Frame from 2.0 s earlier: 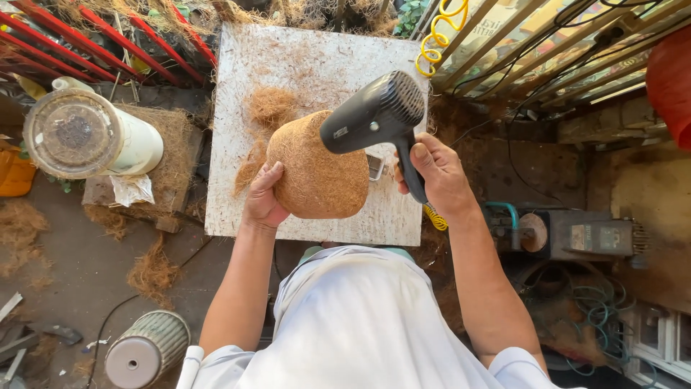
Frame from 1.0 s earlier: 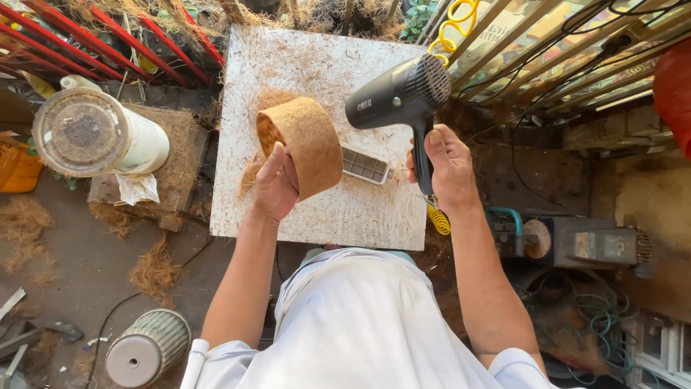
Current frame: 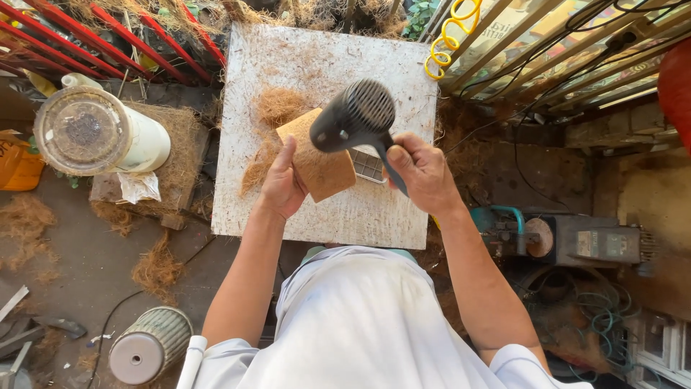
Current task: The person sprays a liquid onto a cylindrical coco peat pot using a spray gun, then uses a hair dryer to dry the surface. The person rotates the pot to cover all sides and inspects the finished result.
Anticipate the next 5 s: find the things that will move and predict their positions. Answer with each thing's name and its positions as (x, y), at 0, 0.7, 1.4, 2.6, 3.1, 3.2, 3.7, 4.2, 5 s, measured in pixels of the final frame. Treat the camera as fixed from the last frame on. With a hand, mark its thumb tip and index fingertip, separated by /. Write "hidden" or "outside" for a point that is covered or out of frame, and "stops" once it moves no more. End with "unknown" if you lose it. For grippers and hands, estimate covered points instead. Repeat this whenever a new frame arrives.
brown coco fiber pot: (316, 160) (302, 153) (308, 158) (310, 156) (316, 166) (316, 163) (303, 142) (318, 151) (307, 148)
black hair dryer: (357, 122) (395, 131) (411, 115) (401, 156) (385, 147) (393, 140) (365, 157) (377, 118) (360, 138)
left hand: (289, 139)/(315, 139) (273, 168)/(285, 146) (276, 169)/(290, 149) (273, 151)/(291, 140) (265, 146)/(315, 136) (262, 145)/(315, 134) (269, 144)/(318, 130) (266, 143)/(313, 128) (260, 143)/(310, 127)
right hand: (387, 146)/(380, 155) (420, 153)/(405, 167) (432, 139)/(415, 154) (424, 176)/(410, 189) (411, 169)/(402, 179) (414, 170)/(403, 179) (393, 176)/(389, 180) (396, 153)/(389, 162) (390, 158)/(385, 165)

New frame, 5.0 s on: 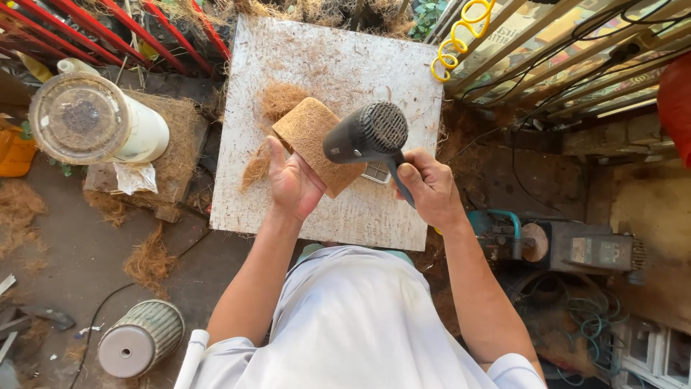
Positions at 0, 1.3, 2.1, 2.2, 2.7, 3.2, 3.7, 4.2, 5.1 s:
brown coco fiber pot: (314, 146) (328, 156) (337, 139) (355, 149) (356, 152) (360, 155) (365, 158) (364, 161) (360, 155)
black hair dryer: (370, 138) (390, 109) (398, 138) (403, 141) (391, 134) (370, 159) (381, 166) (391, 135) (397, 132)
left hand: (268, 138)/(319, 124) (272, 140)/(324, 129) (358, 186)/(358, 183) (362, 189)/(361, 187) (338, 179)/(312, 169) (345, 184)/(315, 172) (352, 191)/(316, 167) (351, 193)/(322, 166) (343, 182)/(319, 170)
right hand: (400, 160)/(394, 167) (407, 144)/(400, 158) (420, 162)/(417, 173) (419, 166)/(417, 176) (405, 157)/(400, 169) (390, 173)/(392, 184) (399, 184)/(401, 192) (405, 159)/(401, 171) (407, 159)/(408, 167)

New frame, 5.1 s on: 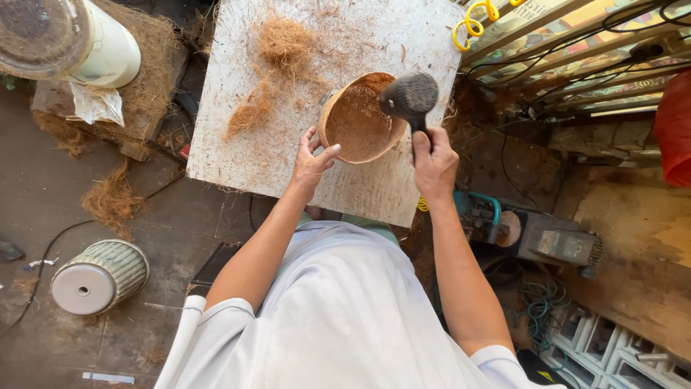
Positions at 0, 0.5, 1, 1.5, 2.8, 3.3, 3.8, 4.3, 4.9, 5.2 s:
black hair dryer: (411, 99) (477, 114) (459, 119) (436, 134) outside outside outside outside outside outside
left hand: (340, 146)/(313, 127) (338, 138)/(313, 125) (344, 138)/(316, 123) (322, 133)/(313, 126) outside outside outside outside outside outside
right hand: (418, 132)/(415, 140) (486, 153)/(461, 145) (467, 160)/(455, 153) (446, 169)/(435, 163) outside outside outside outside outside outside

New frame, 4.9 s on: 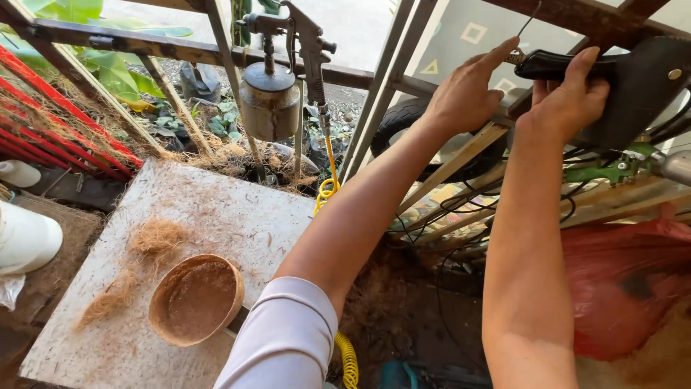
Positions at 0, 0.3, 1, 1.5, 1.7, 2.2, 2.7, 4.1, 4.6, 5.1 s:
brown coco fiber pot: (197, 299) (197, 299) (197, 299) (197, 299) (196, 296) (0, 348) outside outside outside outside
left hand: (492, 94)/(516, 35) (485, 93)/(515, 33) (212, 262)/(196, 239) (161, 311)/(157, 302) (161, 323)/(153, 305) outside outside outside outside outside
right hand: (593, 55)/(583, 58) (579, 63)/(573, 70) unknown

